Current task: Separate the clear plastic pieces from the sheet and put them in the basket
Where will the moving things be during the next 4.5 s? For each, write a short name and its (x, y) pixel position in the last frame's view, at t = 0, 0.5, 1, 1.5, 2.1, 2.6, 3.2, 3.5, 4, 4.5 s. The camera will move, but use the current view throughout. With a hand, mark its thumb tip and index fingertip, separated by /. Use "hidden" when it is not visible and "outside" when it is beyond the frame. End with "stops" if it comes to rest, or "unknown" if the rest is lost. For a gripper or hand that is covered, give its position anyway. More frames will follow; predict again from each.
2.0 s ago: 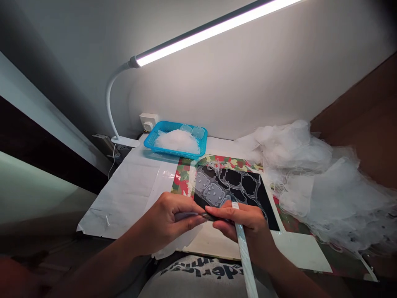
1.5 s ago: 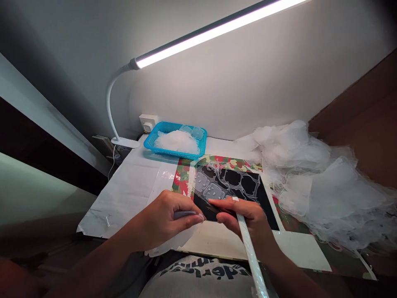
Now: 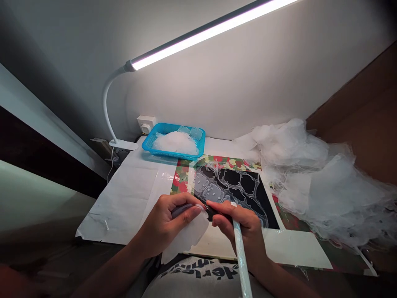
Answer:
red and black thread snips: (208, 211) (206, 209) (143, 204) (136, 200) stops
white craft knife: (241, 251) (235, 250) (153, 218) (260, 199) (272, 179) (266, 218) (262, 218) (262, 226) (308, 212) (282, 195)
small bunch of clear plastic pieces: (187, 232) (188, 231) (159, 138) hidden hidden hidden hidden hidden hidden hidden
partly emptied clear plastic sheet: (226, 188) (226, 188) (226, 188) (226, 188) (244, 183) (233, 180) stops
bunch of dotted clear plastic pieces: hidden hidden hidden hidden hidden hidden hidden hidden (261, 194) (241, 199)
left hand: (200, 209)/(202, 214) (201, 211)/(200, 218) (161, 118)/(171, 127) (195, 140)/(194, 141) (217, 189)/(227, 186) (225, 220)/(238, 210) (225, 220)/(238, 211) (223, 219)/(238, 212) (232, 216)/(238, 211) (245, 198)/(247, 194)
right hand: (213, 217)/(206, 204) (211, 217)/(204, 205) (149, 209)/(147, 196) (254, 184)/(254, 178) (268, 166)/(261, 163) (245, 209)/(247, 215) (243, 210)/(247, 217) (241, 213)/(242, 218) (282, 198)/(283, 206) (262, 190)/(263, 197)

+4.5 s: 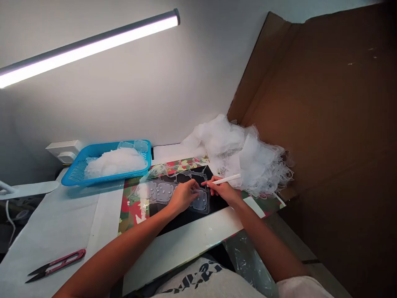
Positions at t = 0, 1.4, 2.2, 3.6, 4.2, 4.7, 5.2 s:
white craft knife: (222, 180) (207, 198) (204, 203) (204, 176) (199, 185) (195, 195) (202, 189)
bunch of dotted clear plastic pieces: (196, 197) hidden hidden (187, 196) hidden hidden hidden
left hand: (199, 195)/(200, 191) (181, 217)/(185, 205) (174, 218)/(183, 206) (186, 194)/(186, 199) (166, 208)/(172, 200) (169, 213)/(175, 200) (167, 216)/(175, 200)
right hand: (207, 182)/(211, 188) (192, 202)/(197, 205) (189, 204)/(191, 208) (191, 183)/(199, 184) (186, 189)/(190, 192) (180, 198)/(182, 201) (194, 181)/(192, 184)

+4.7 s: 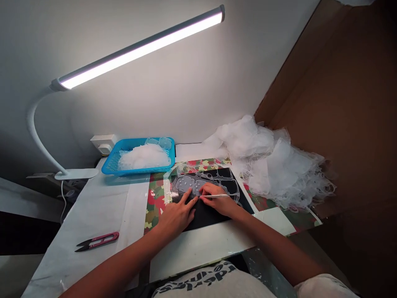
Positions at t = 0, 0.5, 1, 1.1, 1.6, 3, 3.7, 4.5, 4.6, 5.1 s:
white craft knife: (218, 195) (225, 191) (217, 203) (215, 203) (209, 212) (224, 177) (247, 177) (221, 190) stops
partly emptied clear plastic sheet: (201, 184) (201, 184) (201, 184) (201, 184) (201, 184) (201, 184) (218, 187) (217, 182) stops
bunch of dotted clear plastic pieces: hidden hidden hidden hidden hidden (193, 204) (181, 215) hidden hidden hidden
left hand: (191, 209)/(197, 198) (189, 212)/(196, 198) (189, 212)/(194, 197) (189, 212)/(194, 197) (188, 212)/(194, 198) (195, 194)/(193, 196) (180, 196)/(174, 198) (184, 201)/(198, 191) (186, 202)/(202, 190) (189, 202)/(201, 192)
right hand: (203, 197)/(205, 200) (218, 182)/(215, 184) (202, 199)/(204, 203) (202, 200)/(203, 203) (200, 198)/(197, 199) (210, 182)/(217, 183) (229, 175)/(232, 179) (208, 190)/(212, 194) stops

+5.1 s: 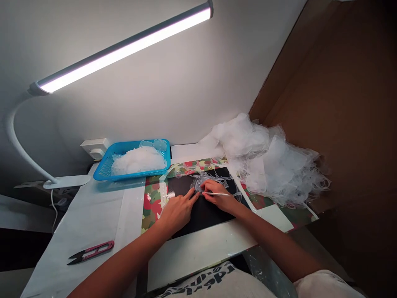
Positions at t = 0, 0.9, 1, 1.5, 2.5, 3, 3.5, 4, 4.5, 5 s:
white craft knife: (218, 194) (242, 199) (230, 209) (225, 183) (348, 157) (326, 150) (243, 144) (239, 177) (271, 186) (279, 187)
partly emptied clear plastic sheet: (208, 182) (208, 182) (208, 182) (208, 182) (288, 161) hidden hidden hidden hidden hidden
bunch of dotted clear plastic pieces: hidden (185, 207) (184, 203) (194, 208) (180, 209) (145, 157) hidden hidden hidden hidden
stack of translucent plastic sheets: hidden hidden hidden hidden hidden hidden (220, 135) (214, 142) (189, 179) (187, 179)
left hand: (186, 205)/(199, 194) (196, 187)/(200, 191) (199, 184)/(199, 197) (203, 195)/(196, 204) (179, 190)/(182, 195) (145, 141)/(145, 153) unknown
right hand: (205, 193)/(210, 197) (218, 191)/(219, 196) (210, 202)/(210, 206) (207, 188)/(213, 192) (301, 140)/(307, 145) (298, 143)/(303, 147) (241, 135)/(242, 133) (228, 154)/(224, 154) (276, 175)/(270, 176) (268, 177)/(269, 177)

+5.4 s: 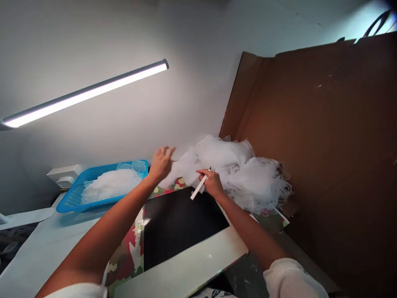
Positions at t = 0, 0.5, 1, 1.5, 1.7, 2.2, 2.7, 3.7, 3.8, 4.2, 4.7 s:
white craft knife: (200, 185) (218, 250) (200, 207) (192, 196) (194, 181) (257, 210) (189, 221) (216, 241) (217, 245) (221, 254) (208, 230)
stack of translucent plastic sheets: (176, 171) (165, 171) stops
full sheet of clear plastic pieces: hidden (172, 217) (167, 218) (174, 223) (173, 220) (185, 209) (173, 237) (180, 229) (181, 229) (184, 234) (176, 227)
left hand: (176, 165)/(178, 153) (145, 235)/(159, 222) (142, 217)/(148, 212) (144, 217)/(143, 201) (139, 205)/(138, 199) (125, 248)/(143, 238) (163, 236)/(166, 217) (166, 237)/(168, 213) (166, 238)/(169, 213) (166, 242)/(169, 219) (162, 216)/(166, 202)
right hand: (199, 176)/(194, 173) (196, 235)/(189, 230) (189, 203)/(189, 201) (189, 194)/(185, 182) (190, 177)/(189, 172) (236, 197)/(235, 195) (187, 208)/(191, 209) (205, 228)/(201, 211) (206, 232)/(202, 213) (210, 238)/(205, 220) (200, 220)/(198, 205)

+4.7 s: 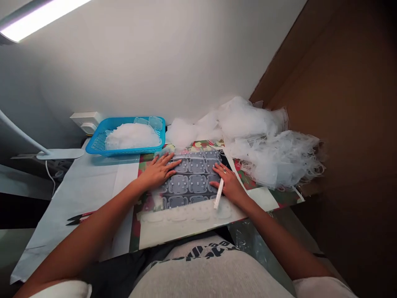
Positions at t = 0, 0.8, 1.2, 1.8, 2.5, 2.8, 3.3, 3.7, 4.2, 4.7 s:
white craft knife: (219, 192) (226, 191) (234, 229) (237, 210) (233, 166) (231, 169) (232, 171) (249, 164) (246, 161) (236, 152)
full sheet of clear plastic pieces: (188, 185) (189, 184) (194, 187) (193, 191) (187, 191) stops
single clear plastic piece: hidden hidden hidden hidden hidden hidden hidden (226, 157) (215, 165) (215, 171)
left hand: (176, 173)/(181, 162) (180, 178)/(187, 170) (175, 220)/(189, 201) (192, 196)/(197, 180) (211, 191)/(214, 175) (210, 192)/(213, 176) (210, 192)/(214, 177) (210, 194)/(214, 179) (221, 162)/(215, 165) (216, 165)/(211, 169)
right hand: (212, 183)/(211, 170) (215, 184)/(209, 174) (216, 220)/(210, 211) (222, 192)/(220, 190) (218, 167)/(220, 169) (217, 172)/(218, 173) (218, 172)/(219, 175) (234, 158)/(232, 162) (226, 162)/(229, 166) (221, 155)/(226, 159)

